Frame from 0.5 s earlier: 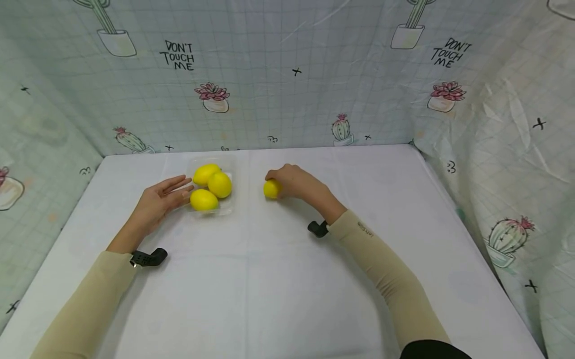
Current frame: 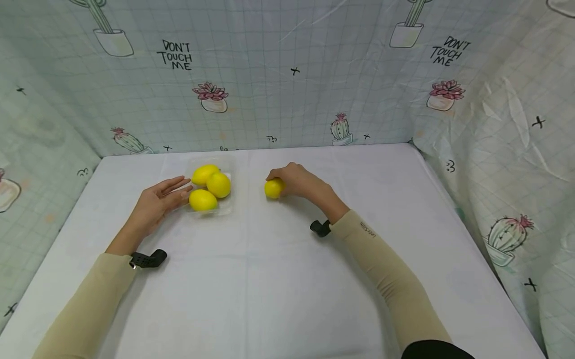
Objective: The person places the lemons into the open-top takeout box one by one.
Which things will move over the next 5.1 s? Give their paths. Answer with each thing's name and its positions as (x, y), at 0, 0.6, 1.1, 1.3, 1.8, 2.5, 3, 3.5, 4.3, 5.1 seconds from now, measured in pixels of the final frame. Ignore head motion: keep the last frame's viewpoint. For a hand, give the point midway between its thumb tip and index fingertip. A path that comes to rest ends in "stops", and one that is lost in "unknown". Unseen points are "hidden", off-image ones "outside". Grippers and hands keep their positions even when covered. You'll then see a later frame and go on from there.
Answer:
yellow lemon: (274, 188) (275, 189) (258, 189) (258, 187) (250, 179) (243, 171) (238, 165) (230, 161) (221, 152) (219, 158)
right hand: (271, 191) (271, 192) (254, 191) (254, 188) (246, 181) (239, 172) (232, 165) (225, 162) (214, 152) (213, 156)

